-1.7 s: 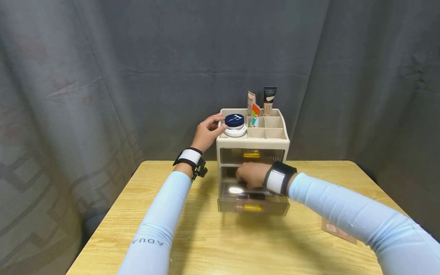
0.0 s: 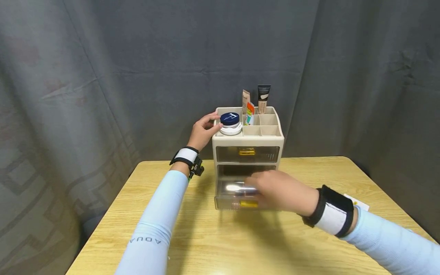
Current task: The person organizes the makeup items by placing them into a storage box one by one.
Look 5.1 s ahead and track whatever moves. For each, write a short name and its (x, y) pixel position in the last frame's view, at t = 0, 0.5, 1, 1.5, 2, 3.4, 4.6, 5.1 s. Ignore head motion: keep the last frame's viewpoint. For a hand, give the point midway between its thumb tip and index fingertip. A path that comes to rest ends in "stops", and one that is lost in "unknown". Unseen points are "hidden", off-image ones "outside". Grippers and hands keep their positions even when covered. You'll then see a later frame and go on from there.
translucent drawer with yellow handle: (245, 192) (245, 192) (249, 191) (250, 190) (249, 183) (246, 171) stops
right hand: (256, 199) (255, 209) (254, 210) (254, 207) (255, 195) (251, 173) (248, 189) (248, 190)

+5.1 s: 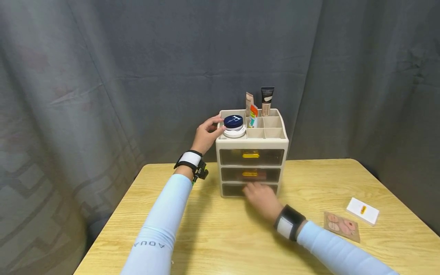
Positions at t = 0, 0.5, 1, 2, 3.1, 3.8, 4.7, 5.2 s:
translucent drawer with yellow handle: (248, 189) (250, 197) (251, 207) (253, 211) stops
tan and pink makeup palette: (342, 226) (342, 226) (342, 226) (342, 226) (342, 226) (336, 222) (330, 218) (316, 207)
right hand: (253, 194) (254, 205) (258, 220) (259, 229) (315, 207) (338, 224) (333, 222) (320, 210)

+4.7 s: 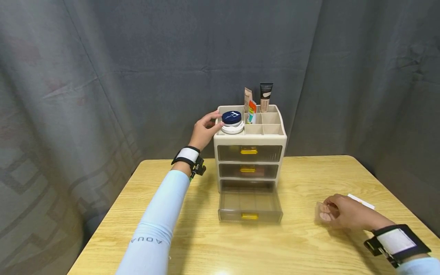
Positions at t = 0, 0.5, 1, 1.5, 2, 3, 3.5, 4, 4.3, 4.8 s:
tan and pink makeup palette: (327, 214) (313, 203) (285, 195) (256, 195) (239, 198) (230, 204) (230, 203) (230, 204) (231, 203) (235, 204)
right hand: (329, 217) (317, 206) (290, 199) (265, 200) (246, 206) (241, 208) (239, 209) (237, 210) (235, 208) (241, 196)

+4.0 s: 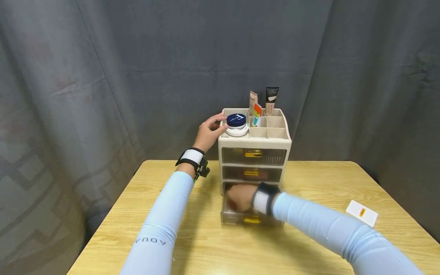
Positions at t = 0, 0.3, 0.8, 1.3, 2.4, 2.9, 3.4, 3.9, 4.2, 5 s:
white makeup case with gold label: (362, 213) (362, 213) (362, 213) (362, 213) (362, 213) (362, 213) (357, 214) (329, 202) (305, 196) (265, 197)
right hand: (239, 212) (237, 210) (244, 198) (285, 191) (351, 205) (357, 211) (351, 210) (323, 201) (299, 196) (261, 199)

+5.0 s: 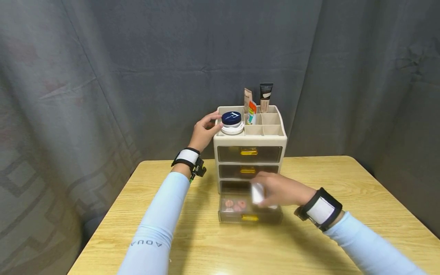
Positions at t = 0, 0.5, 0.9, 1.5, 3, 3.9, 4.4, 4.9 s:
translucent drawer with yellow handle: (250, 209) (250, 209) (250, 209) (250, 209) (250, 209) (250, 207) (248, 202) (248, 196)
white makeup case with gold label: (261, 196) (260, 200) (260, 204) (259, 204) (265, 199) stops
right hand: (258, 197) (258, 203) (261, 209) (261, 208) (254, 227) (252, 225) (252, 216) (250, 207)

